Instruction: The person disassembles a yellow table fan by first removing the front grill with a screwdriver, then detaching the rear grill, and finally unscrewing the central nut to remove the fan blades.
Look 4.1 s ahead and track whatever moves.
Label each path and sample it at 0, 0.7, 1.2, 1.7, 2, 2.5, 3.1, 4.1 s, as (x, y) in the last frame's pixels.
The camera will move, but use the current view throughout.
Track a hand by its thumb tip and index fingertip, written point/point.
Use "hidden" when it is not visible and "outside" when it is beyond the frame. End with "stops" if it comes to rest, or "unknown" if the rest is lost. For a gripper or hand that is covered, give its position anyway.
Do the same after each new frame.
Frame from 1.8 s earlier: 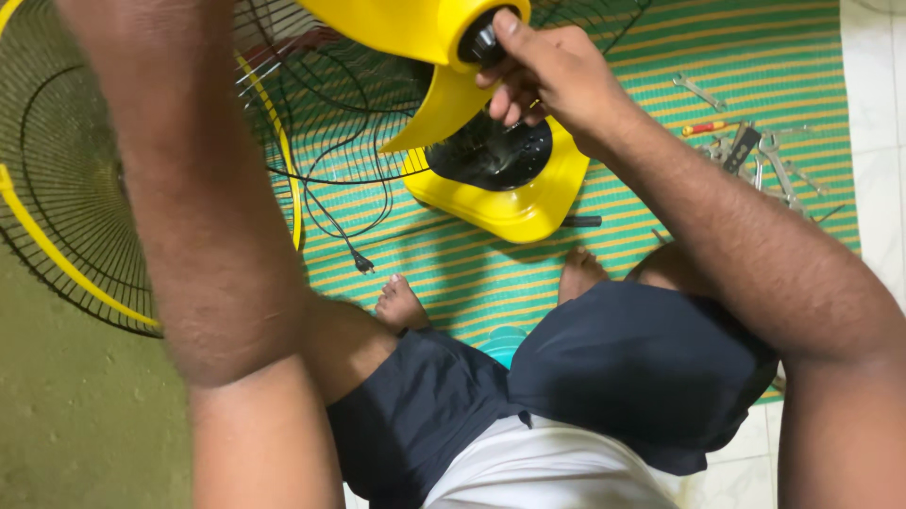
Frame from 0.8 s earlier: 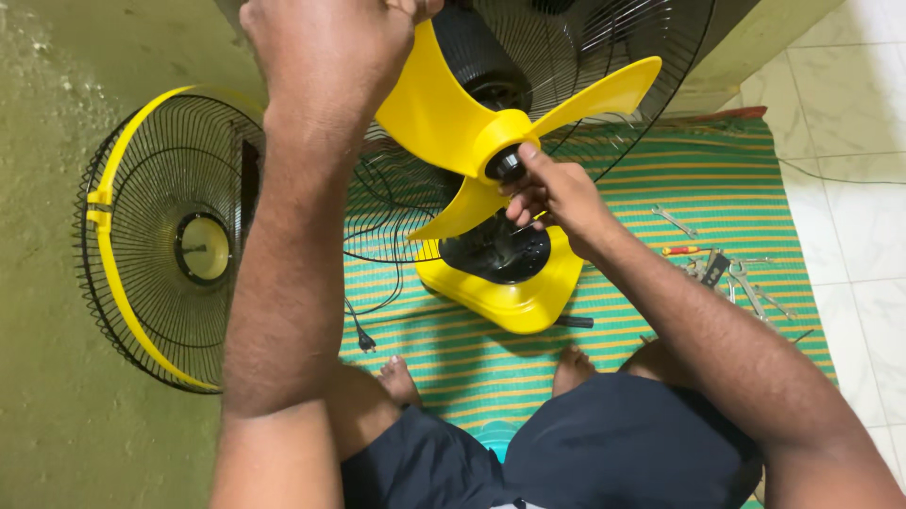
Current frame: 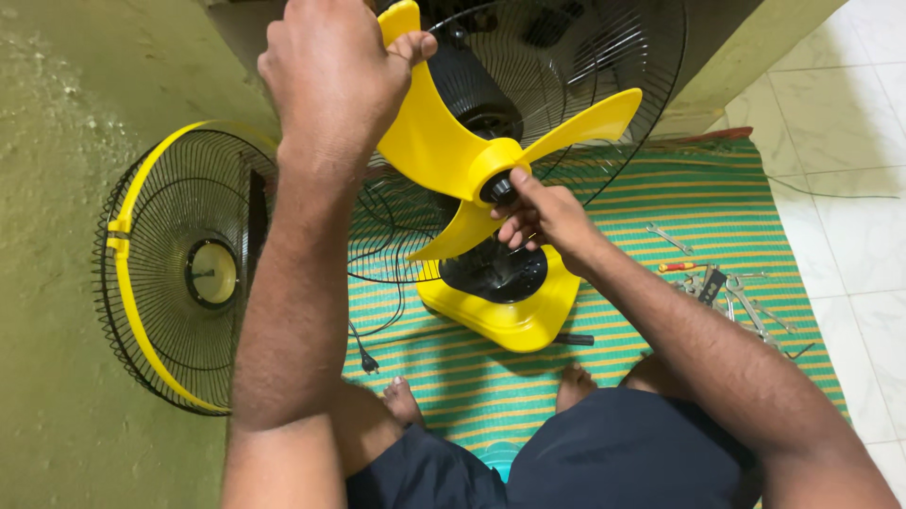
left hand: (430, 38)/(369, 41) (435, 41)/(367, 38) (443, 40)/(377, 34) stops

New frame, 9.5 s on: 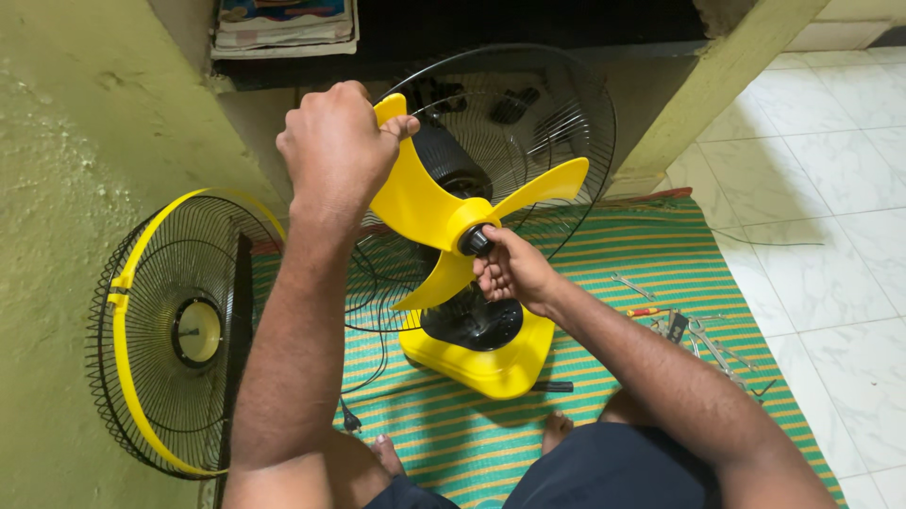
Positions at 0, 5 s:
black blade nut: (476, 240) (618, 277)
yellow three-blade fan propeller: (467, 222) (452, 246)
right hand: (489, 228)/(480, 271) (468, 257)/(450, 214)

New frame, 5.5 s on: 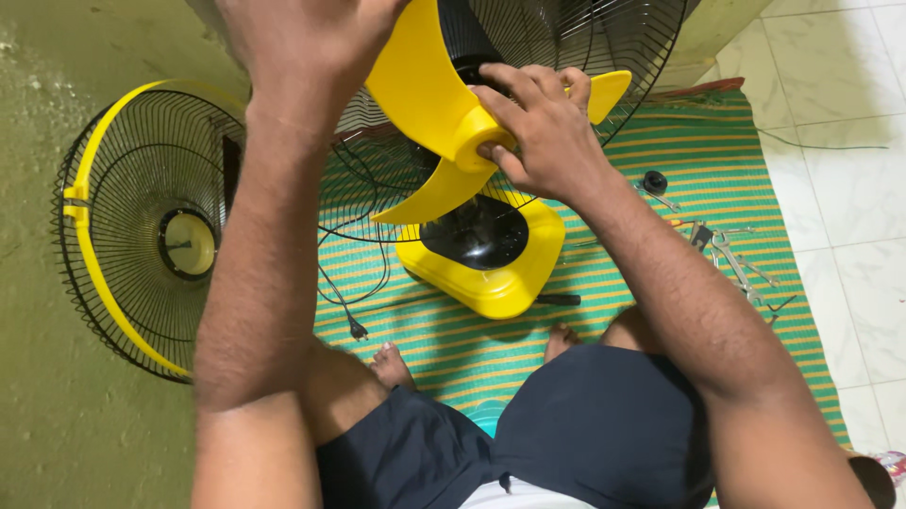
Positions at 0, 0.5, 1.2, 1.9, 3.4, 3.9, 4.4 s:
yellow three-blade fan propeller: (477, 139) (483, 139) (481, 136) (481, 138) (574, 131) (582, 119) (589, 116)
right hand: (494, 153)/(475, 91) (497, 160)/(479, 98) (500, 153)/(478, 90) (502, 156)/(477, 96) (586, 150)/(577, 102) (598, 138)/(589, 83) (579, 159)/(602, 95)

